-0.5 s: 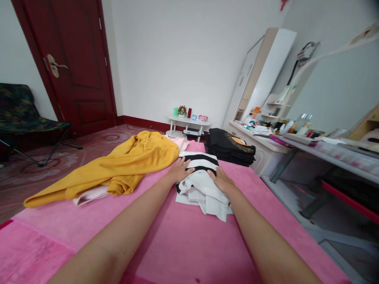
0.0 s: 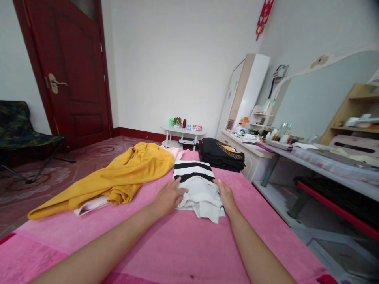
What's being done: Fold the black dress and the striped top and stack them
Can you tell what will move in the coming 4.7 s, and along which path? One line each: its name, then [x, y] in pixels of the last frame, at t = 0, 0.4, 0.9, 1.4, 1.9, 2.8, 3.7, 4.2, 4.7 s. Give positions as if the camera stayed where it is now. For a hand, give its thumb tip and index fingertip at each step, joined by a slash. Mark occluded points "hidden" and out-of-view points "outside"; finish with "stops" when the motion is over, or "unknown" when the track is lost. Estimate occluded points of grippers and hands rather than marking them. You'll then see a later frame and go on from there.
left hand: [181, 197]/[188, 191] [202, 207]/[206, 196] [194, 178]/[192, 184] [195, 179]/[193, 183] [208, 202]/[207, 182] [201, 181]/[196, 184] [201, 179]/[195, 183] [199, 176]/[195, 180] [200, 180]/[196, 182]
right hand: [220, 180]/[213, 181] [230, 180]/[219, 183] [230, 176]/[221, 177] [220, 204]/[218, 205] [214, 195]/[205, 193] [209, 228]/[209, 213] [216, 197]/[213, 198] [210, 187]/[210, 184] [212, 189]/[214, 194]

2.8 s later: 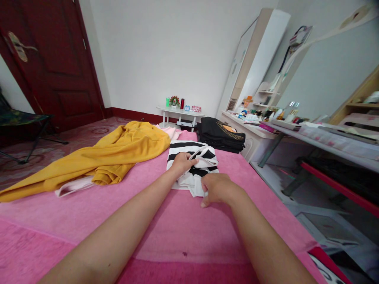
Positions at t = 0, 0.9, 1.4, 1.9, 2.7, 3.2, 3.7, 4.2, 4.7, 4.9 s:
left hand: [198, 161]/[193, 164] [198, 159]/[192, 163] [196, 155]/[191, 160] [197, 160]/[193, 162] [198, 162]/[190, 164] [190, 170]/[195, 165] [190, 167]/[192, 164] [195, 174]/[196, 162] [188, 177]/[196, 162] [182, 176]/[195, 165]
right hand: [205, 207]/[206, 192] [213, 177]/[210, 177] [207, 167]/[208, 164] [210, 169]/[211, 174] [202, 182]/[194, 180] [205, 175]/[204, 171] [207, 185]/[203, 185] [198, 173]/[201, 176] [198, 174]/[200, 175] [199, 175]/[196, 175]

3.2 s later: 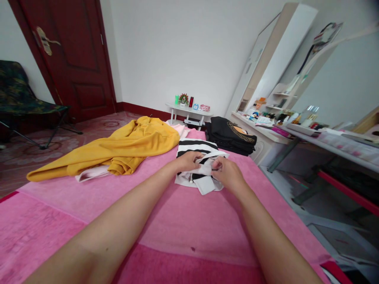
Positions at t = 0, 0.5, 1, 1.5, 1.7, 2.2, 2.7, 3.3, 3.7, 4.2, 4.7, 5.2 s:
black and white striped top: [201, 163] [201, 162] [201, 161] [202, 162] [202, 161] [205, 161] [203, 163] [202, 162] [202, 162] [217, 150] [216, 163] [238, 106]
left hand: [200, 168]/[205, 163] [199, 165]/[202, 163] [204, 173]/[206, 161] [197, 174]/[205, 161] [192, 173]/[204, 163] [197, 157]/[204, 156] [199, 171]/[200, 173] [203, 168]/[197, 153] [193, 159]/[184, 151] [222, 180]/[231, 177] [189, 152]/[185, 145] [190, 151]/[186, 146]
right hand: [214, 174]/[214, 170] [216, 184]/[211, 184] [207, 171]/[210, 175] [207, 173]/[209, 174] [208, 174]/[205, 174] [204, 189]/[196, 177] [215, 161]/[216, 154] [215, 165]/[221, 163] [215, 162]/[227, 158] [211, 154]/[213, 150] [221, 164]/[215, 157] [242, 117]/[241, 109]

